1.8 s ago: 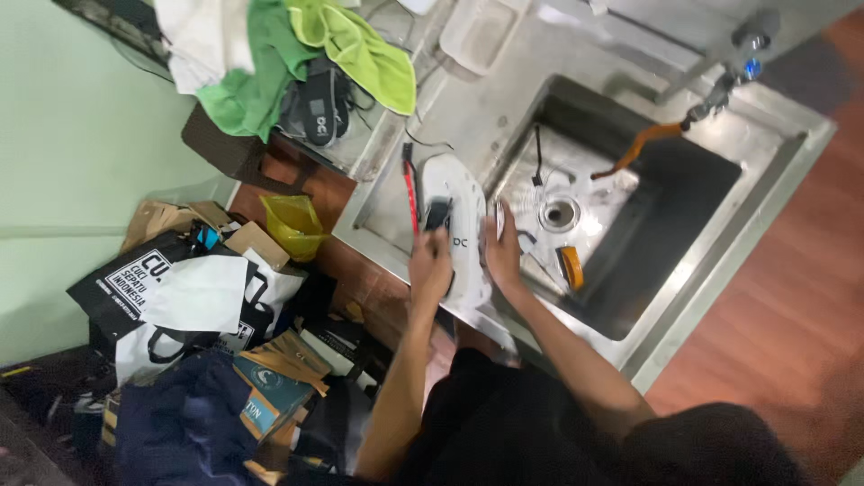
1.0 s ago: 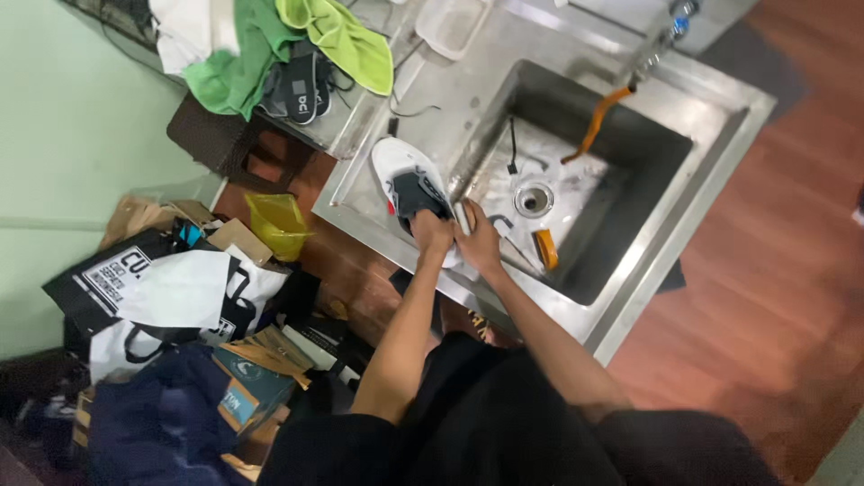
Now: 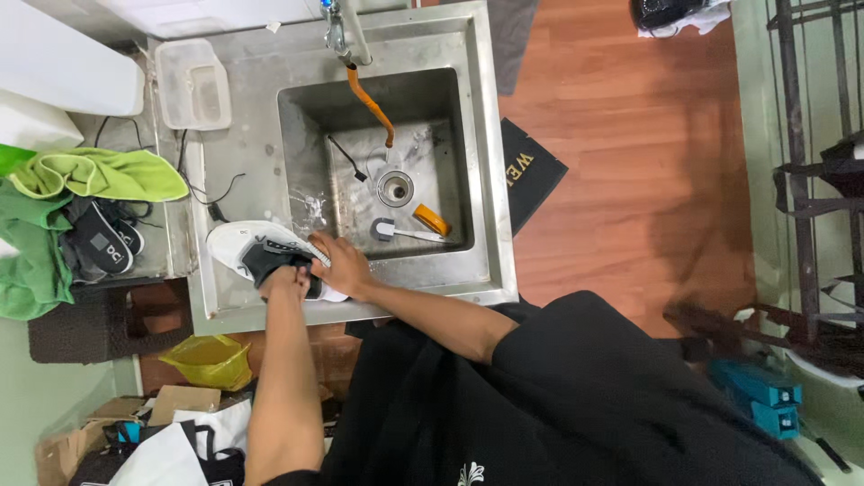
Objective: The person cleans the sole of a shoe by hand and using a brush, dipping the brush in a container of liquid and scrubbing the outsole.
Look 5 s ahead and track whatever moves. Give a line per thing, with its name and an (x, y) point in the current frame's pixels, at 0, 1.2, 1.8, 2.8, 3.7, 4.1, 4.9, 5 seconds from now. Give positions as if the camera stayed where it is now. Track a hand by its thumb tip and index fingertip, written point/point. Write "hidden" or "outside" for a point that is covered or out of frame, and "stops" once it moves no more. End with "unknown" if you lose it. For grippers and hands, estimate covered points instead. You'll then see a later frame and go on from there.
white and dark gray sneaker: (270, 257) (272, 251) (275, 244) (290, 261) (298, 277) stops
wooden scrub brush with white bristles: (319, 251) (312, 246) (337, 238) (316, 261) (275, 250) (259, 253) (270, 248) (266, 223)
left hand: (304, 263)/(308, 274) (295, 260)/(301, 264) (280, 243)/(286, 256) (319, 262)/(291, 262) (303, 284)/(309, 286) (300, 283)/(304, 281) stops
right hand: (311, 261)/(313, 231) (306, 255)/(305, 223) (321, 228)/(326, 211) (298, 247)/(294, 230) (280, 259)/(262, 251) (268, 264)/(242, 258) (285, 249)/(252, 255) (278, 238)/(259, 215)

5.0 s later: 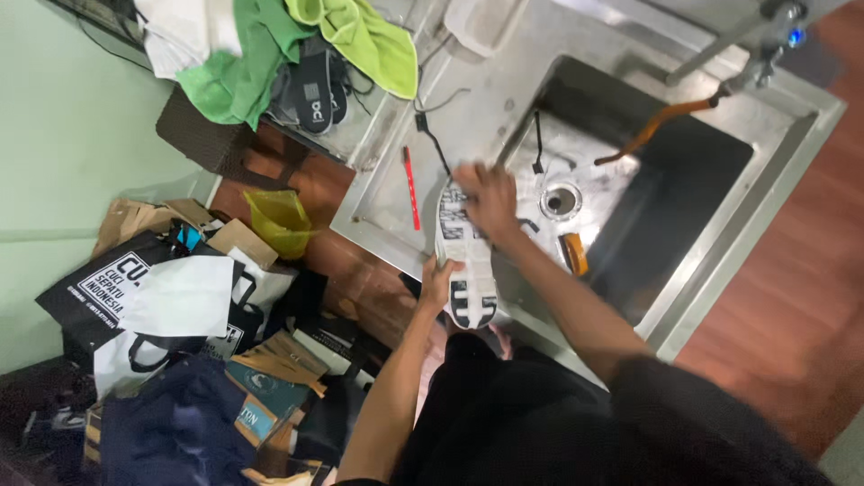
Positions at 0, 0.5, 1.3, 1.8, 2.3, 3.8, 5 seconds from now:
wooden scrub brush with white bristles: (468, 180) (469, 165) (500, 216) (465, 201) (463, 215) (458, 183) (460, 165)
left hand: (463, 260)/(459, 256) (466, 257)/(461, 251) (467, 262)/(463, 257) (469, 257)/(465, 254) (471, 255)/(465, 256) (449, 248)/(445, 248) (454, 250)/(450, 253)
right hand: (467, 199)/(468, 169) (469, 176)/(454, 155) (490, 241)/(480, 218) (456, 213)/(443, 207) (467, 224)/(443, 216) (458, 193)/(439, 179) (456, 175)/(441, 165)

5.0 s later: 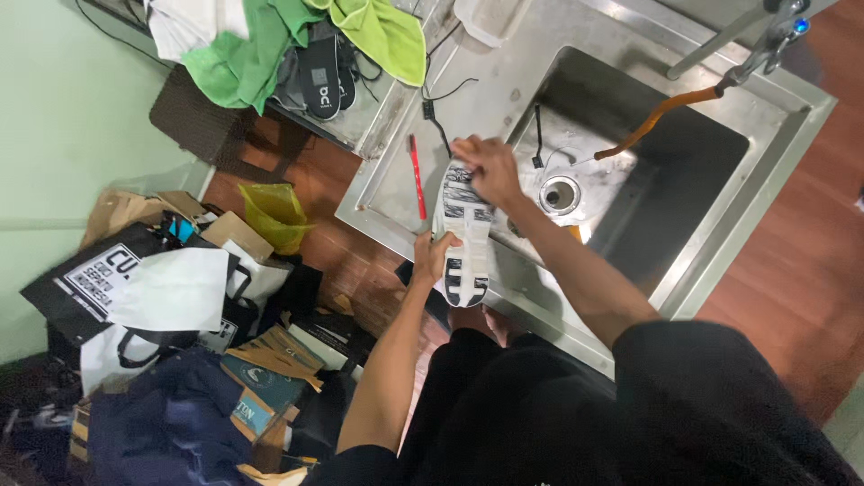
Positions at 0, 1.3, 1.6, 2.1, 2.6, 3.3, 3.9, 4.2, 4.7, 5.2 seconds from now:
white and dark gray sneaker: (462, 232) (454, 228) (447, 223) (454, 184) (457, 181) (452, 177) (426, 200) (411, 202) (426, 194) (426, 197)
wooden scrub brush with white bristles: (467, 151) (471, 199) (473, 186) (481, 179) (482, 167) (563, 27) (600, 171) (569, 166) (581, 168) (579, 165)
left hand: (460, 236)/(455, 240) (453, 232)/(445, 237) (448, 225)/(443, 226) (440, 180)/(451, 210) (437, 177)/(446, 187) (424, 180)/(430, 181) (428, 213)/(410, 210) (421, 216)/(405, 214) (431, 199)/(415, 199) (428, 202)/(415, 204)
right hand: (463, 162)/(449, 151) (476, 219)/(456, 199) (471, 193)/(463, 194) (478, 184)/(482, 159) (477, 174)/(483, 151) (543, 16)/(574, 24) (602, 168)/(594, 162) (585, 161)/(575, 162) (591, 166)/(573, 168) (594, 167)/(575, 167)

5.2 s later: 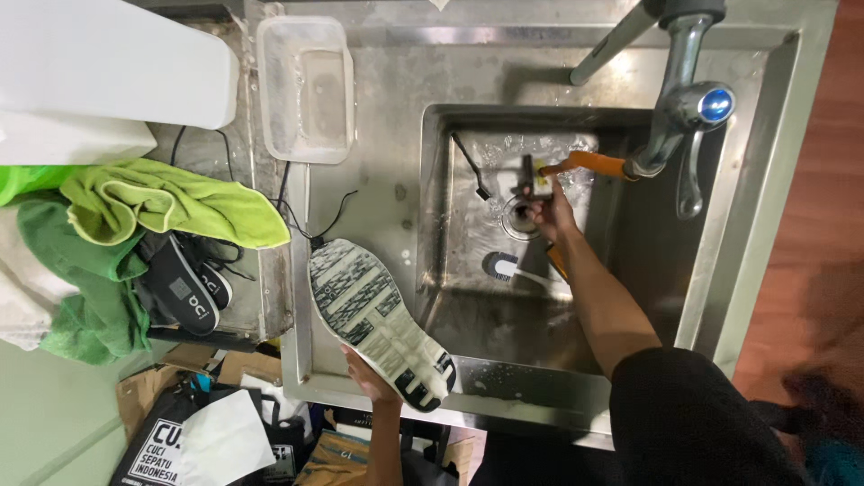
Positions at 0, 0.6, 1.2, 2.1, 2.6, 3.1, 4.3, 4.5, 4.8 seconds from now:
white and dark gray sneaker: (378, 321) (373, 323) (375, 316) (392, 307) (386, 325) (390, 312) (389, 304) (400, 298) (398, 300)
wooden scrub brush with white bristles: (536, 182) (529, 160) (532, 192) (551, 231) (769, 363) (574, 268) (576, 212) (647, 248) (593, 217)
left hand: (380, 330)/(370, 331) (372, 336)/(368, 335) (363, 334)/(367, 328) (364, 327)/(374, 319) (347, 349)/(379, 329) (349, 339)/(382, 324) (361, 329)/(385, 320) (367, 322)/(388, 314) (366, 322)/(389, 316)
right hand: (553, 178)/(532, 185) (542, 160)/(528, 166) (546, 189)/(528, 205) (564, 224)/(554, 234) (813, 400)/(777, 261) (557, 271)/(576, 240) (547, 228)/(616, 156) (583, 234)/(746, 205) (547, 210)/(656, 100)

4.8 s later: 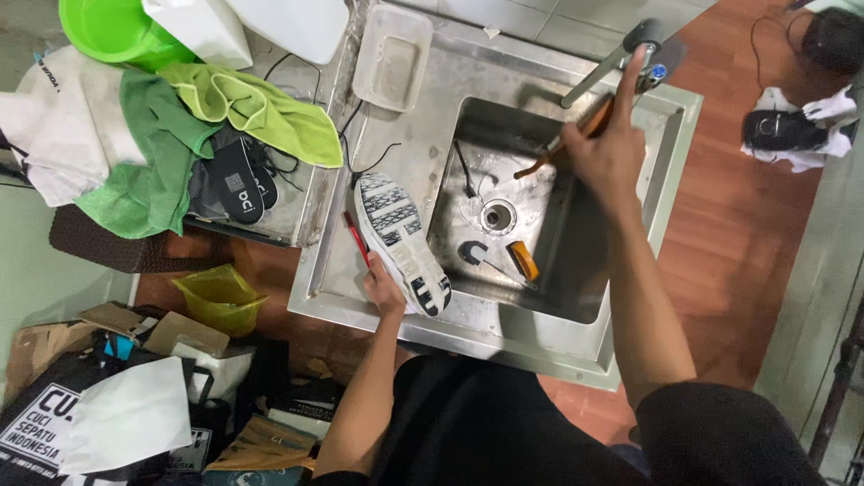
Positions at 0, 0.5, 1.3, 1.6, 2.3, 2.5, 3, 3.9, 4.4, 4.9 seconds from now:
white and dark gray sneaker: (400, 243) (397, 241) (398, 247) (406, 260) (396, 237) (389, 239) (386, 236) (388, 227) (397, 237) (400, 240)
wooden scrub brush with white bristles: (595, 119) (500, 228) (393, 61) (410, 53) (426, 243) (427, 254) (434, 270) (417, 242) (543, 253) (451, 249)
left hand: (374, 253)/(385, 260) (372, 254)/(387, 262) (374, 261)/(375, 277) (380, 260)/(392, 268) (374, 252)/(391, 264) (369, 252)/(387, 263) (368, 250)/(386, 265) (366, 242)/(386, 258) (374, 241)/(381, 247) (375, 244)/(385, 263)
right hand: (569, 119)/(635, 53) (483, 236)/(501, 206) (383, 66)/(398, 28) (391, 49)/(406, 21) (421, 248)/(421, 221) (423, 254)/(418, 227) (426, 268)/(421, 244) (409, 249)/(407, 226) (529, 252)/(544, 226) (440, 249)/(442, 236)

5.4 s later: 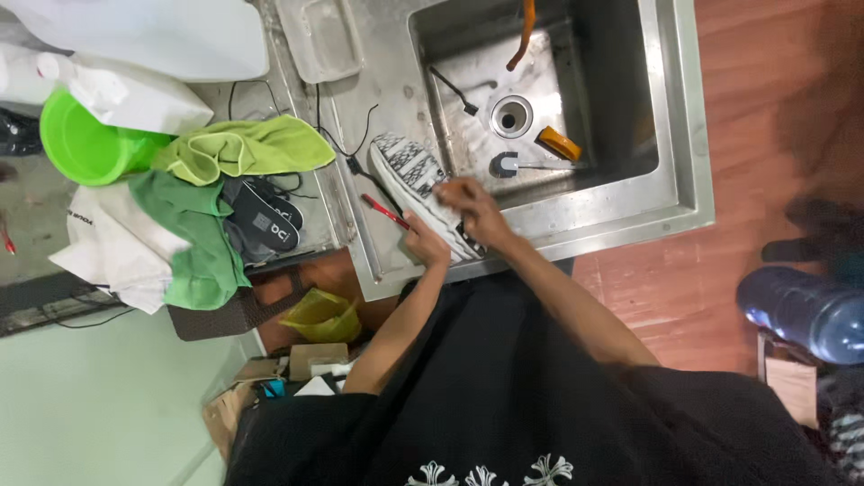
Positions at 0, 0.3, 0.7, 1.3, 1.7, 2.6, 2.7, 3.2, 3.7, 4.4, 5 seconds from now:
white and dark gray sneaker: (423, 193) (424, 196) (434, 187) (424, 188) (428, 173) (423, 182) (426, 178) (429, 188) (422, 184) (413, 180) (405, 173)
wooden scrub brush with white bristles: (450, 198) (450, 203) (478, 188) (471, 218) (484, 207) (480, 242) (493, 217) (491, 217) (491, 230) (494, 225) (446, 177)
left hand: (411, 212)/(434, 220) (409, 210)/(426, 216) (412, 201)/(432, 211) (404, 206)/(423, 216) (405, 200)/(419, 205) (403, 200)/(418, 206) (403, 202)/(418, 207) (405, 204)/(420, 207) (399, 204)/(419, 210) (392, 204)/(416, 216) (389, 198)/(410, 200)
right hand: (460, 205)/(442, 186) (448, 214)/(435, 207) (465, 183)/(467, 181) (482, 250)/(454, 224) (472, 220)/(469, 195) (477, 241)/(472, 212) (484, 233)/(476, 214) (497, 232)/(474, 218) (485, 239)/(477, 217) (484, 233)/(476, 210) (446, 191)/(439, 169)

